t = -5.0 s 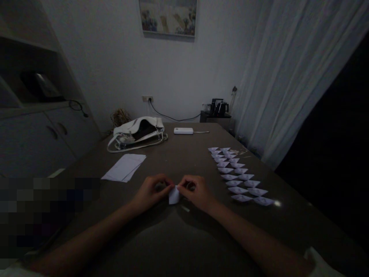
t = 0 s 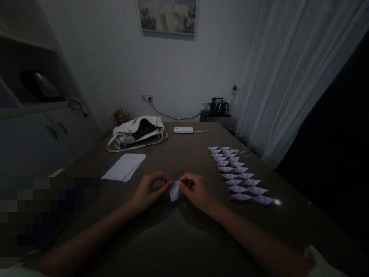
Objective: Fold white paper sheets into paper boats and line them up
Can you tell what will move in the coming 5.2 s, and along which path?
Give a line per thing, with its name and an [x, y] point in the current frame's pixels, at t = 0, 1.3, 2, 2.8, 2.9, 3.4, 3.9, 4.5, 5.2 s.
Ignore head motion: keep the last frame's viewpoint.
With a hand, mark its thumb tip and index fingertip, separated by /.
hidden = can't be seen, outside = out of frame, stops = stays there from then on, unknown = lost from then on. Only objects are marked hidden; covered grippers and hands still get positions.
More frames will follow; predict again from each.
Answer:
small folded white paper: [175, 191] [175, 191] [175, 189] [174, 185] [174, 185] [172, 190] [172, 200] stops
left hand: [172, 182]/[172, 184] [172, 182]/[172, 184] [172, 181]/[172, 184] [171, 177]/[170, 181] [171, 177]/[170, 181] [172, 181]/[171, 184] [173, 191]/[173, 191] stops
right hand: [179, 183]/[178, 185] [178, 184]/[178, 187] [177, 185]/[178, 189] [178, 184]/[179, 188] [178, 184]/[179, 188] [177, 191]/[180, 200] [179, 191]/[177, 192] [174, 197]/[173, 198] [178, 196]/[178, 197]

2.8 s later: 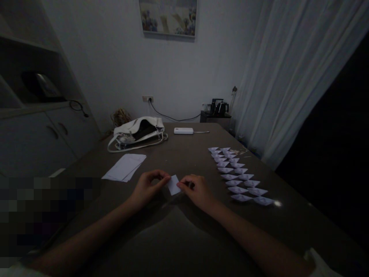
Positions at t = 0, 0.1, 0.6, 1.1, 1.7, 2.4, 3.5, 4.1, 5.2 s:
small folded white paper: [174, 185] [174, 185] [172, 190] [172, 200] stops
left hand: [171, 177]/[169, 181] [171, 177]/[170, 181] [171, 181]/[171, 184] [173, 192]/[173, 192] stops
right hand: [178, 184]/[178, 188] [178, 184]/[178, 188] [176, 192]/[180, 200] [179, 192]/[177, 192] [174, 197]/[173, 199] [178, 197]/[178, 197] [177, 197]/[176, 199] [179, 194]/[177, 195] [183, 189]/[183, 191]

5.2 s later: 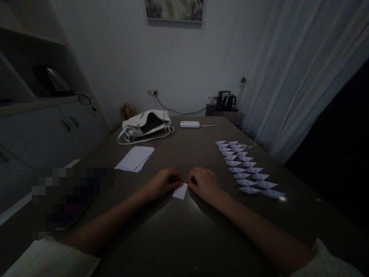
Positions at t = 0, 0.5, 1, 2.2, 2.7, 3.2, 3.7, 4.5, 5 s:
small folded white paper: [180, 191] [180, 191] [179, 192] [187, 187] [184, 188] stops
left hand: [182, 183]/[182, 184] [182, 183]/[181, 183] [181, 182]/[181, 183] [184, 182]/[186, 181] [180, 185]/[179, 181] [176, 183]/[177, 183] [177, 186]/[186, 186] [177, 189]/[185, 190] [179, 189]/[185, 191]
right hand: [191, 180]/[191, 182] [188, 187]/[188, 187] [184, 198]/[184, 195] [193, 184]/[189, 175] [191, 186]/[187, 182] [191, 187]/[185, 184] stops

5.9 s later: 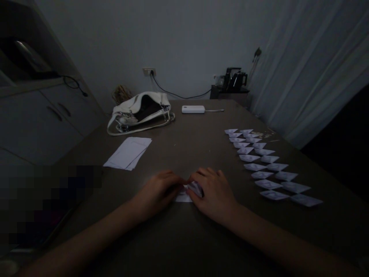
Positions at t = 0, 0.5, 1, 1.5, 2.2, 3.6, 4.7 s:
left hand: [180, 187]/[188, 186] [188, 179]/[186, 177] [180, 187]/[179, 187] [172, 193]/[173, 191] [183, 195]/[189, 193] stops
right hand: [189, 188]/[190, 184] [190, 188]/[192, 178] [190, 189]/[191, 177] [190, 190]/[191, 179] [196, 182]/[202, 182] [195, 192]/[189, 196] [190, 179]/[188, 179]

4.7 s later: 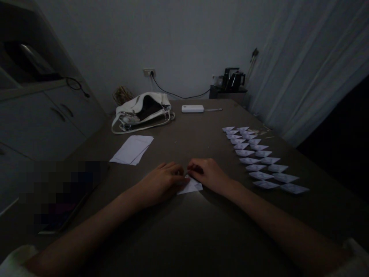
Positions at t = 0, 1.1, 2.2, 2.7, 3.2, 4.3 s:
left hand: [183, 186]/[189, 183] [184, 186]/[189, 183] [185, 194]/[191, 183] stops
right hand: [190, 172]/[188, 172] [202, 182]/[203, 182] [197, 194]/[193, 186] [205, 189]/[194, 184] [205, 188]/[196, 185] [204, 186]/[200, 189]

